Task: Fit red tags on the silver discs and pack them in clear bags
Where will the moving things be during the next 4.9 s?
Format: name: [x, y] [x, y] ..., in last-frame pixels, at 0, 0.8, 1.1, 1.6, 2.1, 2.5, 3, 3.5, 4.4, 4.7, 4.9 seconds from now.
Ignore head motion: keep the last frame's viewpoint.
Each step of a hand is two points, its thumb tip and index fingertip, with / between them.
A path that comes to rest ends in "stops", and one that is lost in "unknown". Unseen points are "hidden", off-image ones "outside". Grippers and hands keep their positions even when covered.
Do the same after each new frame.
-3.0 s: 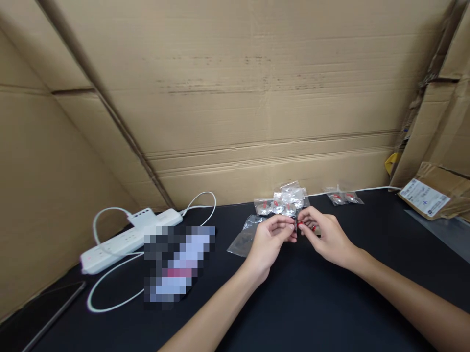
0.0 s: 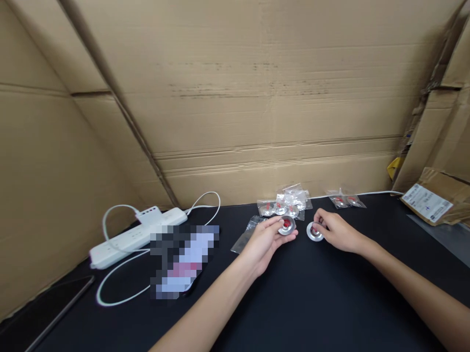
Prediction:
silver disc with red tag: [286, 225] [291, 230] [296, 232] [294, 229] [294, 225] [295, 225] [298, 227] [298, 224] [298, 219] stops
silver disc with red tag: [315, 231] [311, 218] [312, 218] [295, 225] [297, 223] [297, 223] [299, 225] [300, 222] [299, 216] stops
left hand: [287, 220]/[291, 220] [293, 223]/[297, 225] [296, 225]/[302, 225] [295, 227]/[301, 226] [294, 218]/[298, 216] [294, 218]/[296, 219] [300, 221]/[300, 224] [296, 217]/[301, 221] [291, 212]/[297, 215] stops
right hand: [314, 223]/[317, 226] [309, 216]/[310, 216] [308, 219]/[302, 215] [302, 233]/[289, 224] [302, 228]/[293, 218] [301, 230]/[291, 217] [304, 229]/[289, 222] [300, 231]/[295, 223] [297, 231]/[297, 223] [299, 227]/[299, 225] [300, 225]/[299, 226]

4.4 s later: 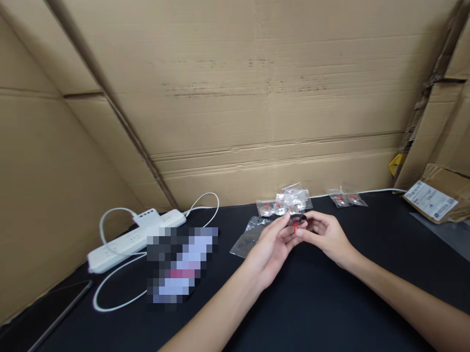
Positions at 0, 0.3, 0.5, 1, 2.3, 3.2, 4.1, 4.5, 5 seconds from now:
silver disc with red tag: [297, 220] [299, 220] [297, 219] [304, 210] [299, 228] [298, 226] [292, 237] [299, 243] [302, 242]
silver disc with red tag: [298, 217] [299, 218] [298, 217] [304, 209] [299, 227] [298, 225] [292, 236] [299, 242] [302, 241]
clear zip bag: [248, 238] [248, 238] [248, 238] [258, 241] [285, 251] [293, 253] [292, 231] [299, 240] [302, 239]
left hand: [290, 213]/[297, 216] [290, 213]/[296, 216] [289, 213]/[298, 217] [265, 218]/[254, 218] [288, 238]/[297, 224] [302, 235]/[303, 226] [297, 222]/[288, 220] [297, 225]/[292, 221] [294, 222]/[293, 214]
right hand: [296, 232]/[297, 224] [299, 229]/[299, 226] [300, 226]/[299, 227] [308, 217]/[308, 218] [305, 231]/[306, 235] [303, 230]/[303, 231] [303, 224]/[301, 216] [304, 223]/[304, 223] [307, 219]/[307, 217]

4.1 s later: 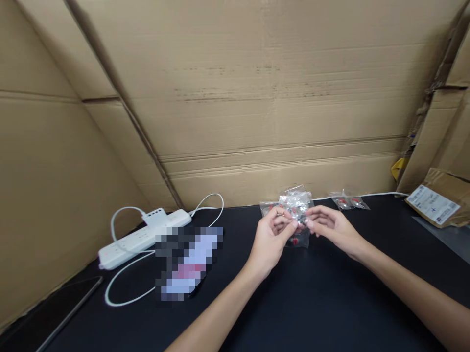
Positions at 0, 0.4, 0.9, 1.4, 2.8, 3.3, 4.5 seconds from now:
silver disc with red tag: [296, 237] [302, 243] [306, 242] [304, 243] [304, 250] [307, 251] [304, 226]
silver disc with red tag: [296, 236] [302, 242] [306, 241] [304, 242] [304, 249] [307, 250] [304, 225]
clear zip bag: [297, 231] [303, 240] [306, 238] [304, 239] [304, 247] [308, 248] [303, 224]
left hand: [301, 223]/[292, 220] [300, 225]/[296, 221] [298, 223]/[297, 215] [296, 221]/[295, 218] [301, 230]/[301, 241] [303, 232]/[305, 240] [292, 217]/[294, 214]
right hand: [307, 225]/[304, 217] [308, 224]/[307, 224] [310, 220]/[310, 218] [311, 220]/[308, 215] [307, 229]/[306, 232] [309, 226]/[309, 229] [311, 225]/[313, 222]

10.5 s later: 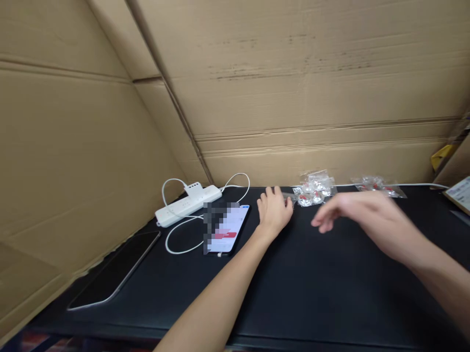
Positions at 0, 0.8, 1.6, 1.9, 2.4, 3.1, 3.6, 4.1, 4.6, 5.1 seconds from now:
clear zip bag: [288, 198] [313, 203] [315, 196] [316, 199] [317, 202] [291, 191] [280, 201] [278, 198] stops
silver disc: hidden [306, 202] [313, 198] [314, 202] [316, 205] [319, 200] [317, 205] [316, 207] [310, 209] [313, 210]
silver disc: hidden [308, 202] [314, 198] [315, 201] [317, 205] [320, 199] [318, 205] [320, 204] [328, 213] [331, 215]
small red tag: hidden [312, 202] [313, 201] [321, 205] [320, 208] [325, 200] [324, 207] [324, 206] [310, 209] [319, 212]
small red tag: hidden hidden hidden hidden hidden [326, 201] [325, 208] [327, 206] [329, 215] [330, 216]
left hand: [289, 198]/[281, 194] [319, 205]/[318, 202] [312, 192]/[311, 193] [311, 192]/[307, 190] [311, 194]/[309, 194] [277, 181]/[276, 185] [271, 190]/[266, 189] [318, 204]/[318, 206] [312, 204]/[311, 207] [323, 208]/[323, 212]
right hand: [329, 204]/[322, 218] [320, 206]/[320, 202] [325, 204]/[321, 201] [324, 203]/[319, 203] [321, 206]/[318, 210] [328, 201]/[327, 203] [325, 202]/[324, 205] [326, 201]/[324, 203] [333, 221]/[330, 221] [325, 216]/[318, 216]

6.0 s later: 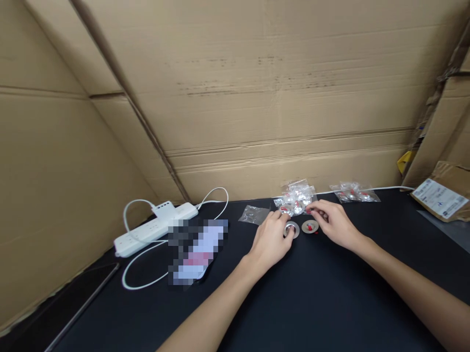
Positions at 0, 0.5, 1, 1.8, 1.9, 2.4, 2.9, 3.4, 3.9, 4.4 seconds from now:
silver disc: [292, 230] [294, 232] [294, 231] [293, 230] [293, 229] [291, 230] [302, 233] [306, 230] [300, 214] [299, 217]
silver disc: [310, 227] [310, 227] [311, 228] [312, 231] [312, 231] [312, 230] [305, 232] [308, 229] [302, 213] [301, 216]
small red tag: [311, 228] [311, 226] [315, 224] [320, 221] [322, 221] stops
left hand: [292, 226]/[293, 224] [306, 238]/[309, 231] [313, 248]/[315, 227] [304, 237]/[304, 219] [303, 236]/[302, 220] [298, 238]/[297, 224] [313, 254]/[306, 211] [313, 244]/[306, 223] [297, 208]/[307, 211] [299, 211]/[307, 214]
right hand: [313, 211]/[306, 212] [308, 227]/[307, 230] [311, 219]/[313, 224] [319, 213]/[319, 218] [322, 216]/[321, 221] [313, 240]/[309, 225] [303, 241]/[304, 232] [305, 240]/[308, 230] [302, 226]/[298, 207] [302, 230]/[297, 209]

